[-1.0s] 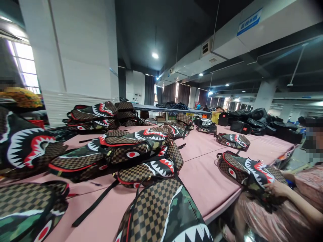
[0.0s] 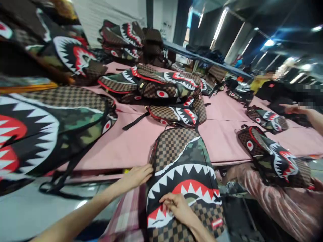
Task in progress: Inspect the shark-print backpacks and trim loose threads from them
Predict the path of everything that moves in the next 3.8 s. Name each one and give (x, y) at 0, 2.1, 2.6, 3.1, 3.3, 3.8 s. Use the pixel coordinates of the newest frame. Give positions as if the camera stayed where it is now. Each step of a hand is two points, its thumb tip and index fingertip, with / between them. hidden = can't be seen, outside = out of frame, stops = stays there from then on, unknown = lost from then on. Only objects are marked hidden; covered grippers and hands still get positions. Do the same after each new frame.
checkered shark-print backpack with red lining: (183, 188) (160, 178) (155, 209) (149, 222) (149, 223) (151, 211)
small dark thread snips: (166, 202) (169, 217) (173, 231) hidden hidden hidden
left hand: (149, 177)/(150, 178) (158, 191)/(170, 170) (163, 183)/(173, 167) (148, 239)/outside outside outside
right hand: (162, 205)/(157, 208) (165, 241)/(166, 219) outside/(163, 240) outside outside outside

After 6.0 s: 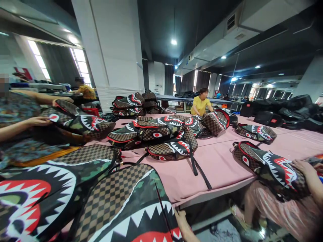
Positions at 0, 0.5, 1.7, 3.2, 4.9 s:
checkered shark-print backpack with red lining: (153, 218) (154, 213) (151, 190) (161, 226) (162, 170)

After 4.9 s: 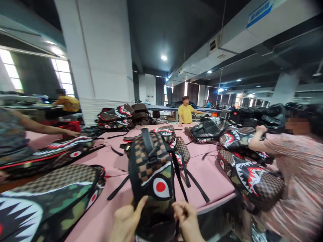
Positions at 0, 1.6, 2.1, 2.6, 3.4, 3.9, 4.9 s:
checkered shark-print backpack with red lining: (152, 188) (154, 178) (159, 183) (143, 180) (141, 177) (137, 179) (142, 182)
small dark thread snips: hidden (170, 140) (181, 142) (176, 143) (176, 132) (163, 147) (158, 134)
right hand: (176, 206)/(171, 208) (162, 139)/(165, 139) (185, 143)/(181, 140) (171, 144)/(173, 147) (165, 134)/(167, 140) (155, 141)/(154, 146) (149, 136)/(158, 141)

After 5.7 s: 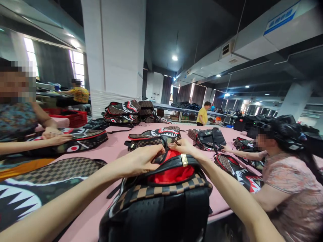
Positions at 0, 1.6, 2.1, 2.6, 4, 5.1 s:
checkered shark-print backpack with red lining: (159, 198) (169, 206) (168, 208) (163, 208) (158, 217) (158, 212)
small dark thread snips: (175, 142) (189, 145) (187, 144) (211, 158) (200, 167) (201, 168)
right hand: (167, 146)/(176, 151) (179, 144)/(181, 151) (177, 147)/(179, 153) (213, 161)/(207, 156) (196, 171)/(197, 178) (198, 175)/(197, 178)

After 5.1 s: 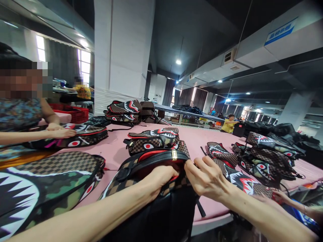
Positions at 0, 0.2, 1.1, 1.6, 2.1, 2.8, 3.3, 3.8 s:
checkered shark-print backpack with red lining: (151, 202) (151, 204) (157, 199) (148, 204) (152, 206) (153, 232) outside outside
small dark thread snips: (194, 165) (193, 164) (198, 185) (196, 187) (193, 175) (222, 187) (168, 232) (182, 196)
left hand: (177, 179)/(177, 180) (177, 177)/(178, 180) (144, 185)/(131, 198) (156, 170)/(154, 173) (124, 169)/(124, 180) (147, 177)/(158, 172) (137, 231)/(143, 239) (128, 210)/(130, 213)
right hand: (191, 170)/(190, 173) (191, 169)/(190, 173) (186, 183)/(187, 171) (188, 180)/(188, 170) (180, 174)/(186, 183) (202, 183)/(196, 177) (159, 238)/(168, 241) (173, 199)/(178, 206)

